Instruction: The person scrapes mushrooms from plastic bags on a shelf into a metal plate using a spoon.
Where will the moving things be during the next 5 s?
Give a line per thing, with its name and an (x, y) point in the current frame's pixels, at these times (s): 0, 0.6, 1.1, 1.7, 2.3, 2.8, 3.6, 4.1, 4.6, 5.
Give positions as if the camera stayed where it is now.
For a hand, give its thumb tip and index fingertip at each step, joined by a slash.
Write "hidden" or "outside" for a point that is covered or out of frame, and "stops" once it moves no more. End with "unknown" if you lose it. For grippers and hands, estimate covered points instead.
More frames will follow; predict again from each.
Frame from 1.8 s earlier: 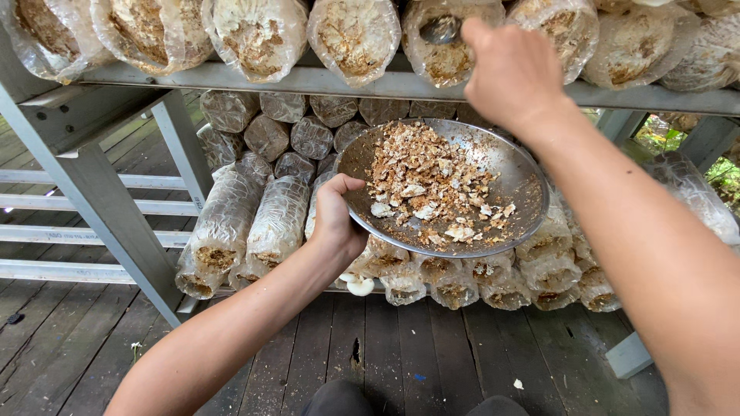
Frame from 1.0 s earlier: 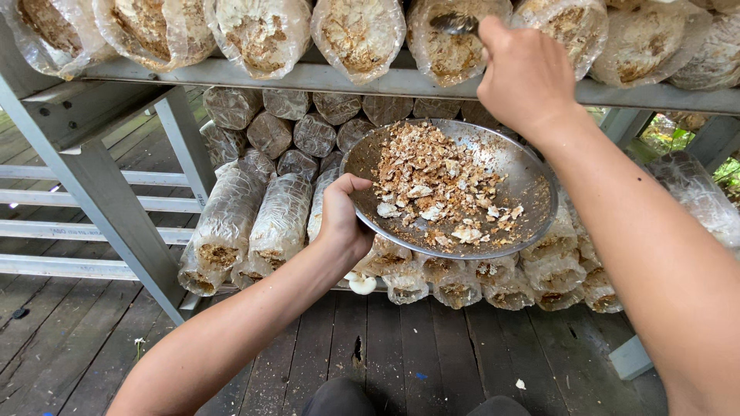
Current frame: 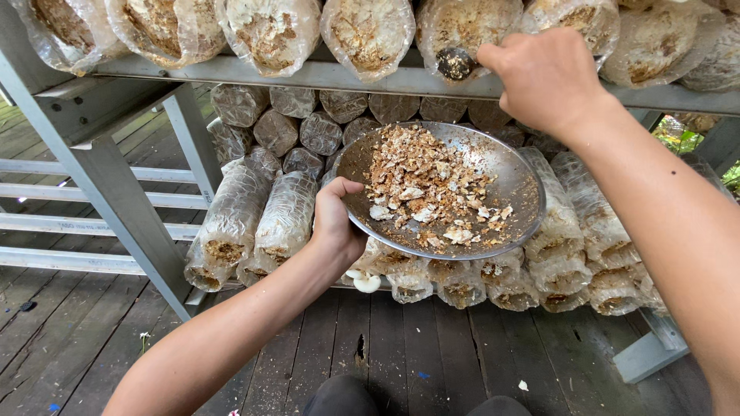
round metal plate: (439, 190) (440, 193) (436, 194) (424, 192) (438, 210) (440, 212) (433, 215) (440, 214) (447, 207) (446, 194)
metal spoon: (465, 64) (494, 15) (502, 40) (455, 26) (485, 71) hidden hidden hidden (486, 81) (508, 15)
left hand: (360, 189)/(360, 186) (359, 193)/(362, 186) (359, 193)/(360, 186) (352, 194)/(355, 185) (362, 208)/(364, 201) (366, 208)/(376, 203) (361, 215)/(367, 204) (366, 211)/(372, 203) (373, 203)/(375, 197) (372, 194)/(364, 195)
right hand: (514, 85)/(500, 70) (513, 38)/(519, 50) (480, 63)/(471, 74) (453, 52)/(442, 78) (527, 65)/(520, 70) unknown

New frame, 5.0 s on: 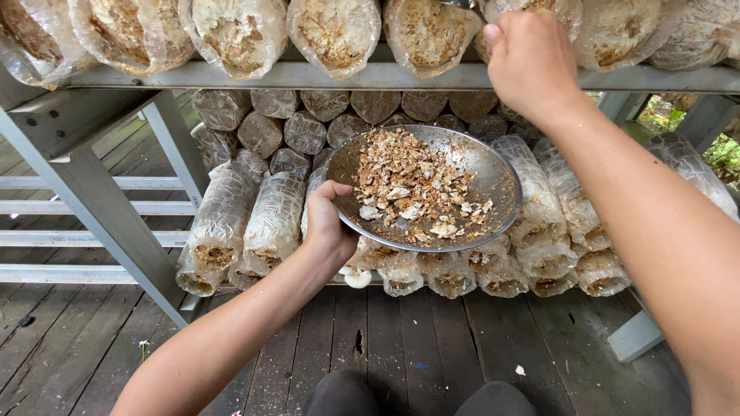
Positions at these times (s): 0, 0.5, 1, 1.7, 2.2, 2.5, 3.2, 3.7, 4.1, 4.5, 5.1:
round metal plate: (423, 187) (420, 197) (415, 196) (416, 201) (404, 200) (402, 205) (409, 203) (408, 205) (409, 203) (409, 196) (400, 199)
metal spoon: (472, 6) (441, 69) (482, 12) (430, 36) (441, 52) (447, 61) (437, 50) (449, 62) (436, 42) (473, 6) (457, 17)
left hand: (350, 192)/(342, 193) (345, 198)/(344, 192) (341, 200)/(339, 195) (342, 203)/(346, 197) (331, 204)/(334, 196) (330, 208)/(332, 201) (336, 206)/(338, 197) (335, 206)/(336, 200) (337, 205)/(341, 198) (337, 200)/(339, 193) (329, 203)/(334, 193)
right hand: (492, 30)/(501, 61) (482, 79)/(482, 77) (484, 26)/(496, 44) (475, 63)/(471, 53) unknown

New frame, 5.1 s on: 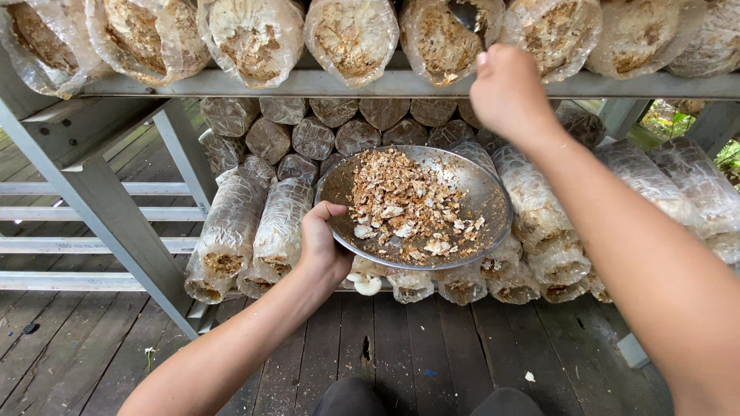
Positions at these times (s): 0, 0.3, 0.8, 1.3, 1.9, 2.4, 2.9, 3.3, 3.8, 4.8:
round metal plate: (414, 207) (415, 210) (411, 203) (407, 206) (408, 204) (417, 205) (403, 207) (397, 196) (397, 189) (407, 190)
metal spoon: (475, 25) (465, 82) (482, 63) (484, 60) (478, 60) (464, 74) (484, 50) (486, 53) (462, 55) (470, 66)
left hand: (343, 211)/(347, 201) (343, 208)/(355, 203) (346, 204)/(355, 198) (339, 210)/(346, 198) (341, 205)/(351, 197) (345, 207)/(353, 199) (333, 208)/(344, 199) (323, 205)/(331, 194) (325, 197)/(327, 190) (329, 197)/(329, 192)
right hand: (482, 61)/(482, 92) (473, 107)/(469, 132) (451, 75)/(447, 85) (455, 93)/(452, 88) (464, 92)/(443, 96) (460, 99)/(438, 113) (476, 83)/(454, 87) (486, 86)/(461, 96) (464, 81)/(440, 96) (503, 90)/(498, 86)

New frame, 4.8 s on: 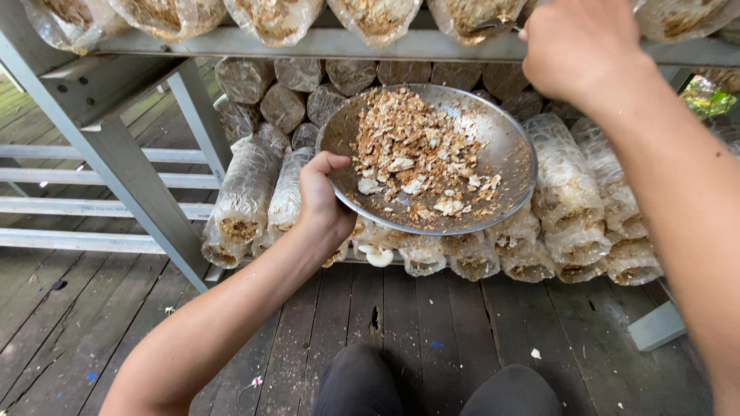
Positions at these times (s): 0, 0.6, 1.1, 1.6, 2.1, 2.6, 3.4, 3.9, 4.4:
round metal plate: (427, 158) (446, 162) (443, 179) (448, 270) (455, 353) (468, 355) (463, 343) (460, 358) (463, 330)
metal spoon: (502, 24) (507, 46) (513, 67) (533, 233) (530, 318) (475, 325) (456, 301) (487, 302) (478, 273)
left hand: (345, 163)/(346, 158) (364, 161)/(374, 155) (363, 181)/(359, 175) (365, 271)/(376, 260) (395, 365)/(392, 335) (419, 365)/(416, 344) (412, 336)/(410, 320) (409, 353)/(407, 338) (419, 327)/(423, 323)

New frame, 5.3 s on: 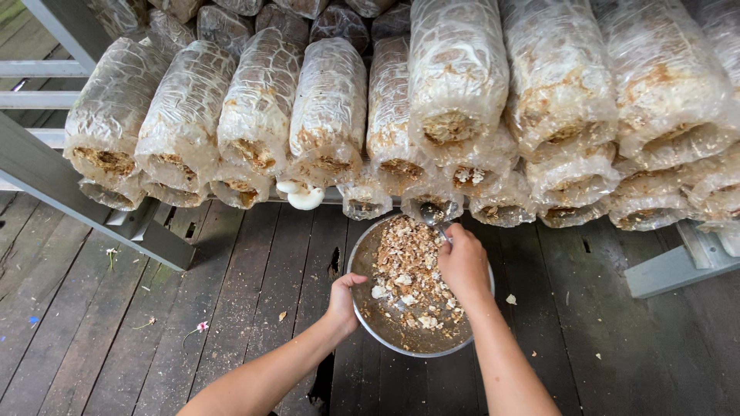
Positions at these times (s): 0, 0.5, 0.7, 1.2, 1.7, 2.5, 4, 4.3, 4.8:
round metal plate: (420, 284) (407, 275) (414, 271) (423, 273) (422, 279) (422, 277) (437, 286) (435, 287) (433, 290)
metal spoon: (438, 224) (439, 227) (446, 230) (464, 225) (437, 214) (456, 219) (447, 213) (447, 222) (442, 221)
left hand: (366, 277)/(377, 276) (357, 271)/(364, 273) (364, 276)/(370, 274) (376, 276)/(374, 258) (376, 276)/(379, 258) (374, 278)/(373, 256) (382, 282)/(383, 262) stops
right hand: (446, 247)/(444, 239) (442, 254)/(440, 239) (452, 257)/(445, 240) (472, 254)/(468, 240) (446, 239)/(440, 223) (474, 250)/(469, 240) (466, 231)/(464, 226) (470, 240)/(467, 241) (462, 237)/(462, 238)

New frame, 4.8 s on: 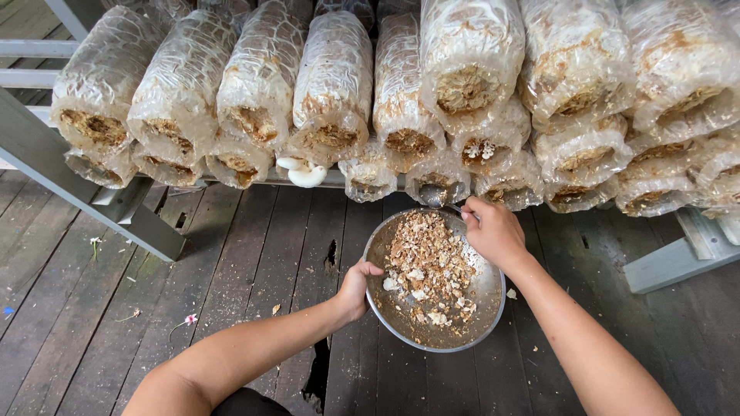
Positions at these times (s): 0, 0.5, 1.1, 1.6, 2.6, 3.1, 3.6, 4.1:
left hand: (380, 272)/(382, 254) (380, 265)/(387, 258) (376, 238)/(387, 238) (373, 238)/(381, 243) (362, 233)/(371, 236) stops
right hand: (466, 219)/(466, 220) (460, 211)/(461, 213) (458, 205)/(463, 213) (459, 213)/(466, 224) (462, 208)/(471, 211) (465, 218)/(471, 223) (469, 216)/(479, 221) (465, 209)/(474, 215)

